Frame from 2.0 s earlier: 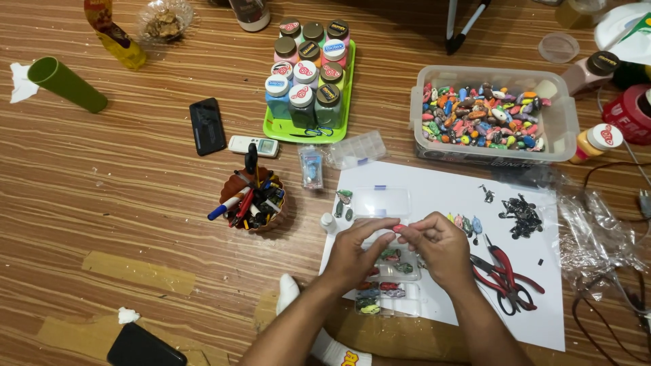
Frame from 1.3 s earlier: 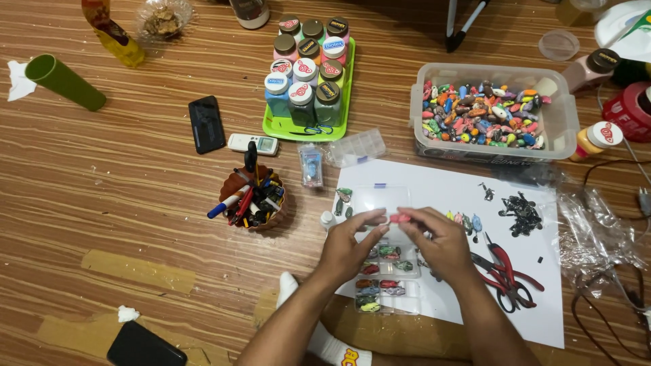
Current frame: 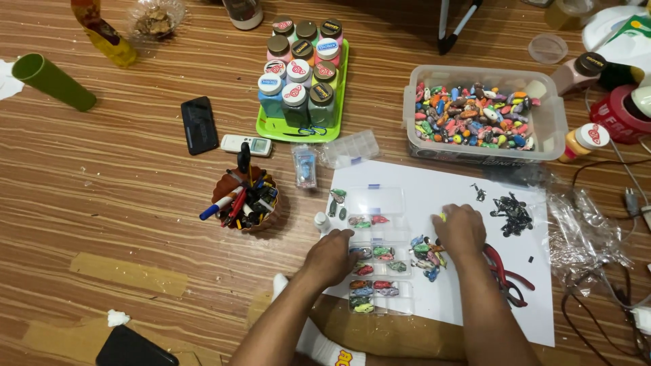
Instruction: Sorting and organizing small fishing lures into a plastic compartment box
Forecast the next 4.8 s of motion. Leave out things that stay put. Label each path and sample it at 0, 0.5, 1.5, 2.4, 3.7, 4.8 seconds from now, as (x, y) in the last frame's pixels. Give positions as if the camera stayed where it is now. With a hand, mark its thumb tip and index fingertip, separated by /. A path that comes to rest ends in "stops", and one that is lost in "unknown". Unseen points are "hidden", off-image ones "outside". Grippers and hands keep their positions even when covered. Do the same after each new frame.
yellow fishing lure: (442, 216) (412, 222) (380, 227) (378, 222) (376, 225) (385, 216)
left hand: (354, 256)/(349, 235) (372, 242)/(369, 222) (371, 222)/(376, 220) (367, 222)/(372, 220) (376, 231)/(376, 217) (360, 245)/(364, 232)
right hand: (434, 219)/(445, 213) (415, 211)/(421, 204) (373, 231)/(378, 221) (377, 231)/(390, 221) (385, 222)/(378, 217) (392, 225)/(394, 217)

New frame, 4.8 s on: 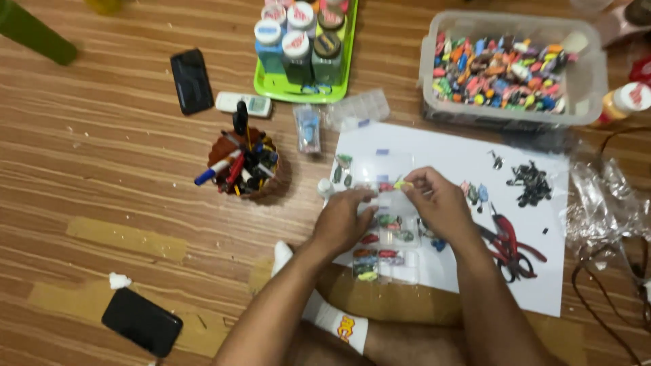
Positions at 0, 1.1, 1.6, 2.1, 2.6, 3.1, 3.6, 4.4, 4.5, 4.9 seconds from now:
yellow fishing lure: (401, 184) (389, 195) hidden hidden hidden hidden hidden hidden hidden hidden
small white bottle: (327, 189) (322, 195) (368, 197) (370, 187) stops
left hand: (369, 213)/(374, 199) (326, 207)/(325, 183) (369, 213)/(358, 191) (379, 201)/(371, 175) stops
right hand: (404, 193)/(406, 183) (389, 203)/(383, 191) (392, 189)/(400, 187) (394, 194)/(391, 178) stops

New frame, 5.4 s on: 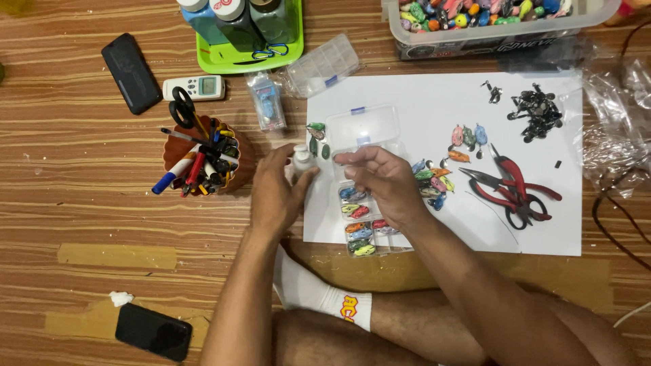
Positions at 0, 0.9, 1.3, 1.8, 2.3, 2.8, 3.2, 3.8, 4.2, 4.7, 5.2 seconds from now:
small white bottle: (302, 162) (286, 163) stops
pink fishing lure: (457, 136) hidden hidden (425, 159) (380, 169) (374, 173) (375, 173) (375, 171) (362, 173) (362, 169) (357, 171)
left hand: (313, 175)/(297, 151) (334, 211)/(322, 197) (328, 206)/(327, 192) (386, 216)/(380, 182) (377, 184)/(375, 162) (363, 174)/(366, 162) (364, 178)/(366, 164) (357, 175)/(364, 165) (350, 175)/(360, 177) (357, 180)/(357, 161) (355, 177)/(357, 161)
right hand: (349, 171)/(349, 158) (449, 134)/(449, 127) (448, 139)/(444, 129) (431, 158)/(432, 136) (394, 168)/(394, 158) (375, 181)/(380, 165) (370, 179)/(368, 161) (369, 177)/(377, 162) (366, 180)/(358, 169) (376, 164)/(369, 158) (361, 175)/(356, 163)

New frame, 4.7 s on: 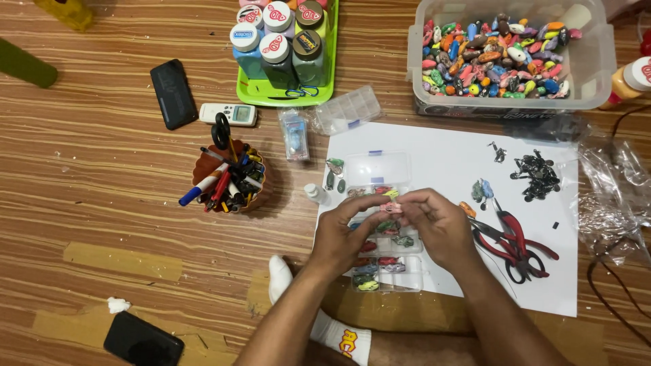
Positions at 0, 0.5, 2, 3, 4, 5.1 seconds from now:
pink fishing lure: (392, 208) (390, 210) (358, 211) stops
green fishing lure: (477, 192) (477, 192) hidden (386, 210) (416, 200) (408, 198)
light blue fishing lure: (487, 189) (487, 189) hidden (382, 192) (383, 202) (285, 169)
left hand: (387, 219)/(390, 201) (386, 216)/(390, 201) (348, 231)/(349, 220) (385, 210)/(382, 181) (387, 210)/(383, 196) (288, 170)/(275, 151)
right hand: (404, 206)/(397, 199) (393, 215)/(390, 203) (461, 188)/(469, 179) (392, 198)/(388, 185) (430, 196)/(428, 183) (419, 196)/(416, 183)

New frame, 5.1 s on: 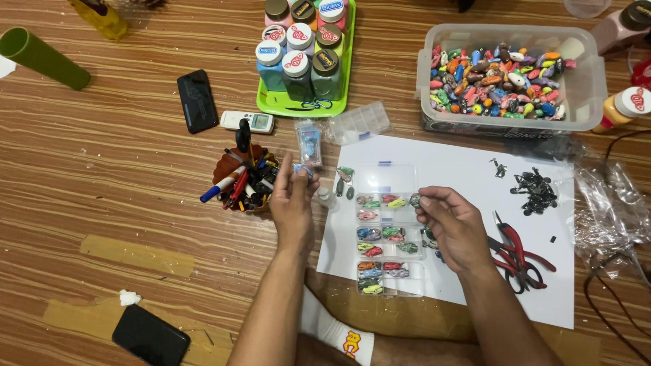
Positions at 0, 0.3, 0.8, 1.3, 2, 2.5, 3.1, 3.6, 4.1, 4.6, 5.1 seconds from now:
green fishing lure: (415, 200) (413, 199) (394, 207) (395, 209) (397, 208) (390, 210) (386, 205) (373, 213) hidden hidden hidden
light blue fishing lure: (303, 170) (315, 187) (366, 212) (366, 214) (363, 223) (365, 213) hidden hidden hidden hidden (384, 201)
left hand: (304, 172)/(292, 156) (335, 182)/(334, 180) (393, 214)/(392, 196) (386, 213)/(390, 209) (393, 218)/(397, 198) (388, 216)/(390, 205) (367, 222)/(358, 221) (366, 218)/(350, 217) (363, 214)/(351, 218) (367, 214)/(355, 215) (378, 214)/(379, 179)
right hand: (424, 202)/(421, 191) (413, 209)/(416, 192) (391, 216)/(391, 203) (391, 215)/(389, 202) (404, 210)/(406, 206) (392, 216)/(387, 202) (393, 213)/(389, 202) (384, 222)/(374, 212) (373, 218)/(361, 210) (408, 220)/(402, 205) (389, 214)/(384, 192)

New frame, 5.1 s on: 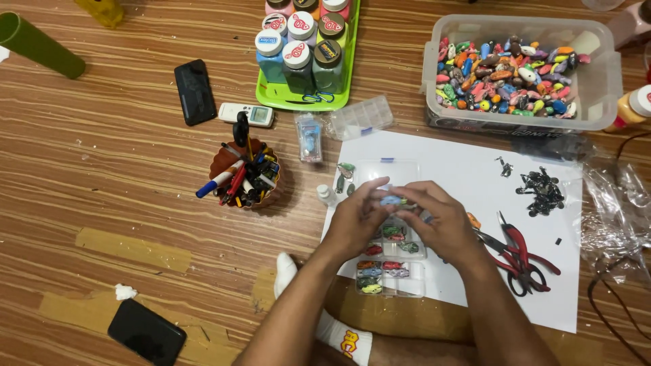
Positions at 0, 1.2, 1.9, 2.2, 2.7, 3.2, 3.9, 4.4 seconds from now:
light blue fishing lure: (392, 200) (410, 199) (408, 199) (407, 200) (410, 197) (386, 206) (373, 216) (367, 215)
left hand: (386, 213)/(387, 177) (399, 203)/(405, 191) (389, 201)/(396, 201) (406, 210)/(413, 190) (402, 209)/(406, 190) (358, 236)/(364, 218) (352, 233)/(360, 215) (352, 223)/(354, 218)
right hand: (397, 214)/(392, 190) (404, 210)/(412, 192) (404, 203)/(398, 195) (414, 202)/(416, 194) (409, 207)/(412, 186) (389, 214)/(389, 199) (372, 220)/(368, 209) (366, 219)/(364, 208)

